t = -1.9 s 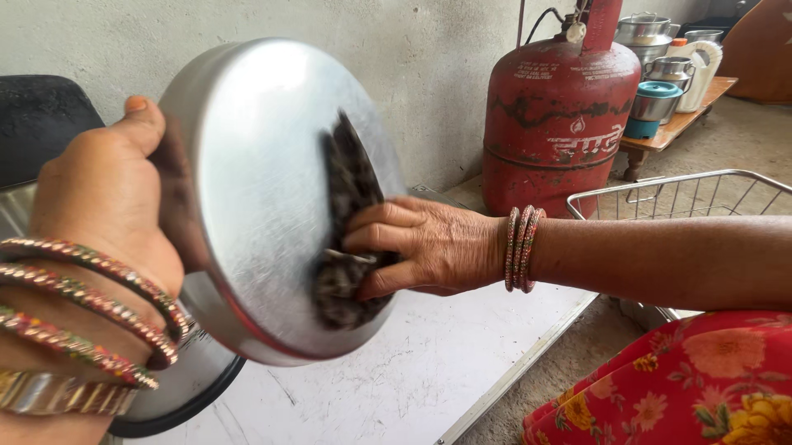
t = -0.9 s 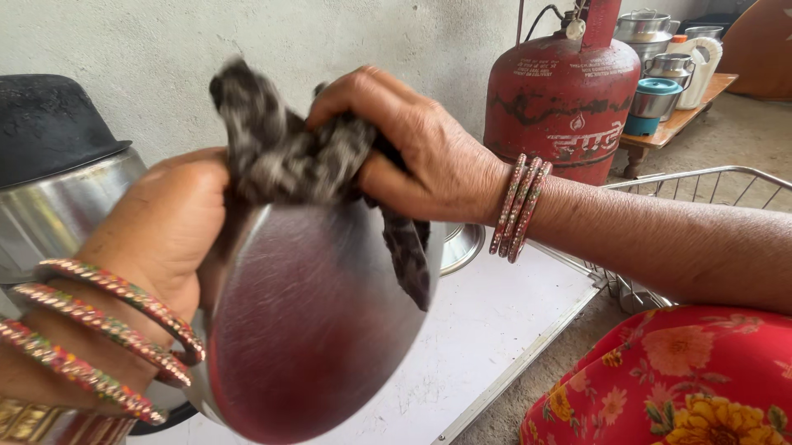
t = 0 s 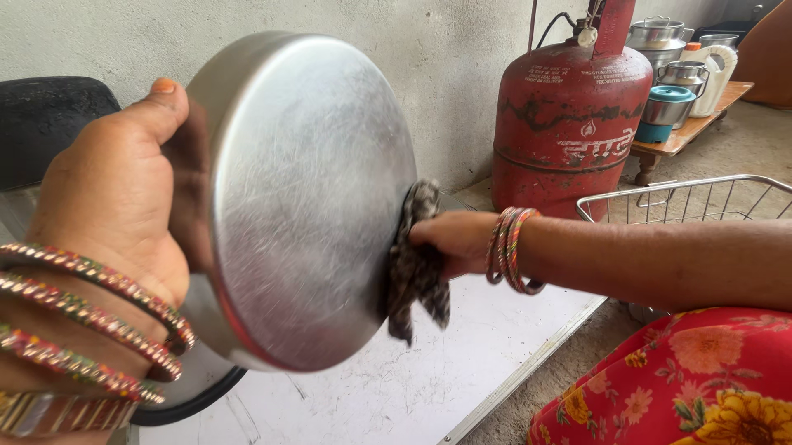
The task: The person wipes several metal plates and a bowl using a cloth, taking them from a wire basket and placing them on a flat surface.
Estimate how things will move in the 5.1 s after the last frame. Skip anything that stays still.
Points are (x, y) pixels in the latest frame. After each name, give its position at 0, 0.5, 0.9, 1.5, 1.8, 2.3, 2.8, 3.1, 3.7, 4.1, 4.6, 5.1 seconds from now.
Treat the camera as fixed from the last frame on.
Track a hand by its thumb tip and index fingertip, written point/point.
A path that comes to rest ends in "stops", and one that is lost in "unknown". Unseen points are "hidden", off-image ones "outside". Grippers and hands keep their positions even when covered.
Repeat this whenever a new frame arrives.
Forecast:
dark patterned cloth: (415, 260) (351, 220) (311, 200) (397, 259) (359, 281) (404, 259) (372, 207) (395, 246) (389, 198) (364, 276) (398, 209) (355, 250)
large steel plate: (303, 200) (302, 221) (324, 257) (335, 240) (322, 235) (335, 255) (321, 254) (323, 253) (328, 261) (311, 236) (330, 260) (306, 240)
left hand: (165, 94)/(203, 109) (222, 116)/(248, 145) (245, 130)/(270, 142) (254, 135)/(285, 156) (261, 136)/(281, 157) (254, 137)/(286, 161) (254, 136)/(282, 157) (240, 131)/(277, 155) (238, 139)/(265, 155) (225, 125)/(253, 143) (236, 134)/(263, 152) (230, 122)/(260, 139)
right hand: (408, 236)/(405, 250) (350, 203)/(346, 179) (353, 216)/(320, 157) (390, 237)/(404, 217) (350, 251)/(341, 235) (395, 253)/(378, 242) (379, 173)/(375, 135) (395, 210)/(394, 189) (396, 161)/(385, 121) (374, 235)/(350, 213) (402, 167)/(402, 140) (370, 217)/(341, 182)

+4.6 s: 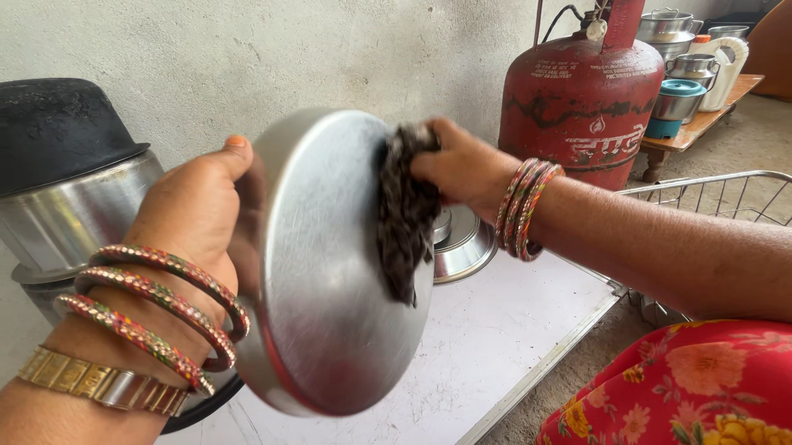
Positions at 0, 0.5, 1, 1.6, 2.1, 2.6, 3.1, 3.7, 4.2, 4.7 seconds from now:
dark patterned cloth: (406, 210) (362, 253) (401, 257) (398, 185) (376, 263) (450, 173) (364, 187) (414, 181) (453, 238) (449, 215)
large steel plate: (337, 262) (313, 241) (328, 243) (333, 258) (312, 239) (343, 257) (345, 301) (350, 308) (324, 278) (284, 174)
left hand: (243, 136)/(270, 153) (237, 123)/(267, 140) (247, 116)/(269, 124) (242, 130)/(269, 153) (238, 114)/(274, 131) (263, 116)/(297, 138) (242, 105)/(314, 162) (271, 110)/(346, 190) (251, 145)/(261, 168) (235, 150)/(242, 168)
right hand: (410, 168)/(410, 141) (377, 219)/(348, 183) (402, 227)/(393, 213) (414, 137)/(407, 129) (382, 235)/(360, 208) (448, 132)/(441, 106) (387, 185)/(333, 143) (406, 152)/(388, 123) (439, 172)/(425, 191) (454, 169)/(431, 181)

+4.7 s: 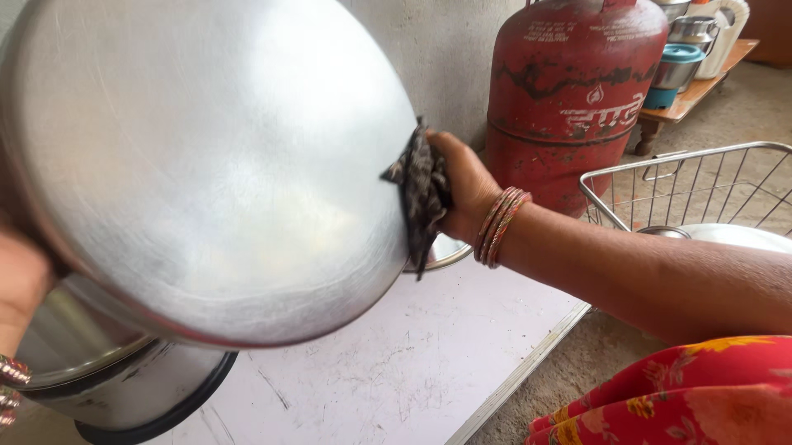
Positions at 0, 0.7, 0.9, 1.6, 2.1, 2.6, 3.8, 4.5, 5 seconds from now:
dark patterned cloth: (421, 195) (480, 324) (470, 321) (443, 280) (424, 278) (390, 290) (362, 251) (384, 301) (379, 308)
large steel plate: (217, 155) (369, 344) (362, 343) (343, 305) (323, 304) (302, 322) (291, 311) (284, 301) (285, 298)
left hand: (137, 126)/(161, 150) (253, 354)/(285, 356) (249, 369)/(280, 363) (226, 321)/(247, 314) (224, 331)/(242, 329) (208, 360)/(221, 363) (260, 393)/(244, 393) (246, 380)/(234, 380) (238, 368)/(237, 369)
right hand: (424, 143)/(398, 158) (474, 278)/(459, 292) (465, 279)/(451, 293) (444, 246)/(440, 252) (425, 241)/(418, 243) (384, 249)/(375, 258) (363, 217)/(363, 216) (383, 270)/(378, 272) (380, 276)/(380, 274)

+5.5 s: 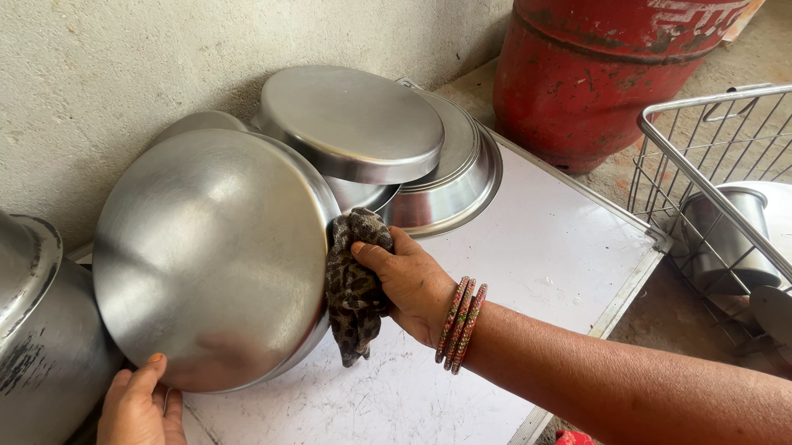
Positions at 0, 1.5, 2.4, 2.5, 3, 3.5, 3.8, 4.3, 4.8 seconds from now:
dark patterned cloth: (356, 282) (616, 215) (723, 183) (728, 182) (646, 235) (668, 243) (716, 239) (761, 254) (734, 253)
large steel plate: (213, 260) (275, 218) hidden hidden hidden hidden hidden hidden hidden
steel tumbler: (728, 239) (728, 239) (695, 210) (692, 207) (680, 197) (644, 202) (663, 199) (666, 197) (653, 193)
left hand: (155, 356)/(157, 357) (437, 161)/(368, 129) outside/(755, 136) outside/(772, 150) (724, 190)/(683, 179) (676, 159)/(629, 181) (713, 206)/(663, 203) (703, 266)/(698, 230) (685, 268)/(684, 231)
right hand: (359, 243)/(356, 236) (680, 146)/(618, 123) (788, 133)/(758, 132) (782, 135)/(751, 135) (679, 212)/(685, 214) (666, 234)/(697, 230) (737, 230)/(768, 224) outside (778, 237)/outside

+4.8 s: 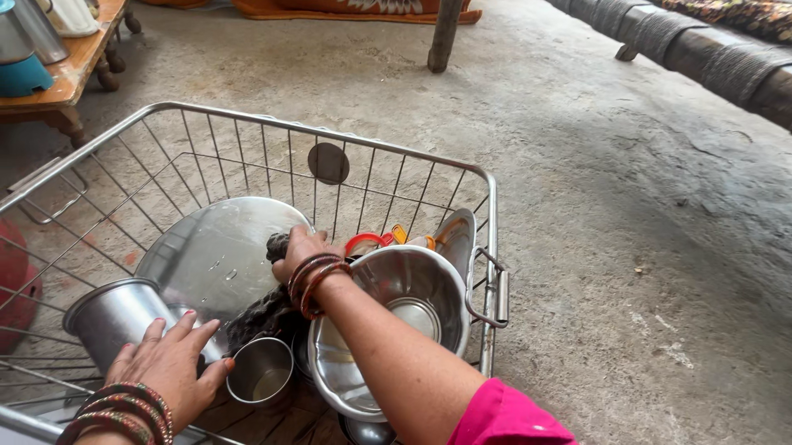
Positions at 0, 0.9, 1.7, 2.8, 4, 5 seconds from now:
dark patterned cloth: (270, 299) (278, 286) (277, 276) (188, 205) (285, 273) (112, 261)
large steel plate: (223, 262) (223, 262) (213, 273) (27, 252) outside outside
steel plate: hidden hidden hidden (239, 285) (254, 270) (269, 276)
shiny steel bowl: (390, 328) (353, 357) stops
left hand: (227, 364)/(211, 322) (230, 354)/(210, 318) (216, 333)/(194, 294) (142, 315)/outside (183, 320)/(158, 268) (133, 333)/(41, 292)
right hand: (279, 267)/(302, 234) (282, 246)/(295, 248) (284, 230)/(286, 234) (242, 153)/(234, 173) (305, 244)/(311, 254) (117, 217)/(120, 220)

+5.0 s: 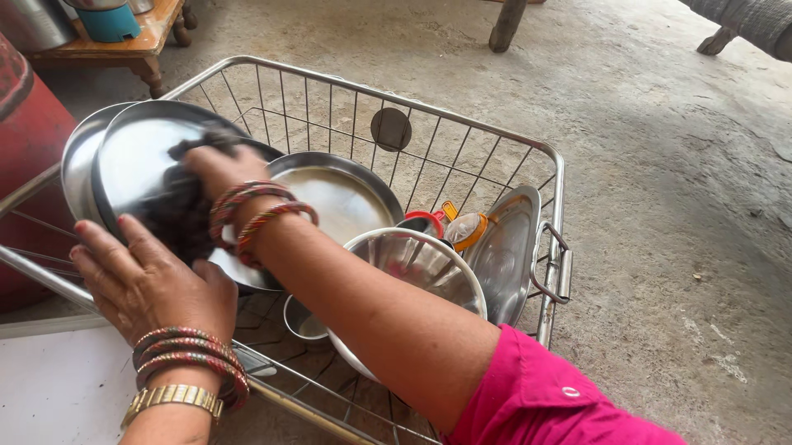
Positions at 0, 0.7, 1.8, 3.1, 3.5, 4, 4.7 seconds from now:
dark patterned cloth: (183, 198) (155, 234) (155, 137) outside outside outside outside
large steel plate: (99, 173) (137, 222) (190, 235) outside outside outside outside
steel plate: (173, 173) (118, 247) stops
left hand: (199, 265)/(125, 218) (95, 207)/(101, 215) (88, 207)/(129, 214) outside outside outside unknown
right hand: (190, 155)/(190, 160) (138, 241)/(166, 218) (125, 140)/(148, 147) outside outside outside outside

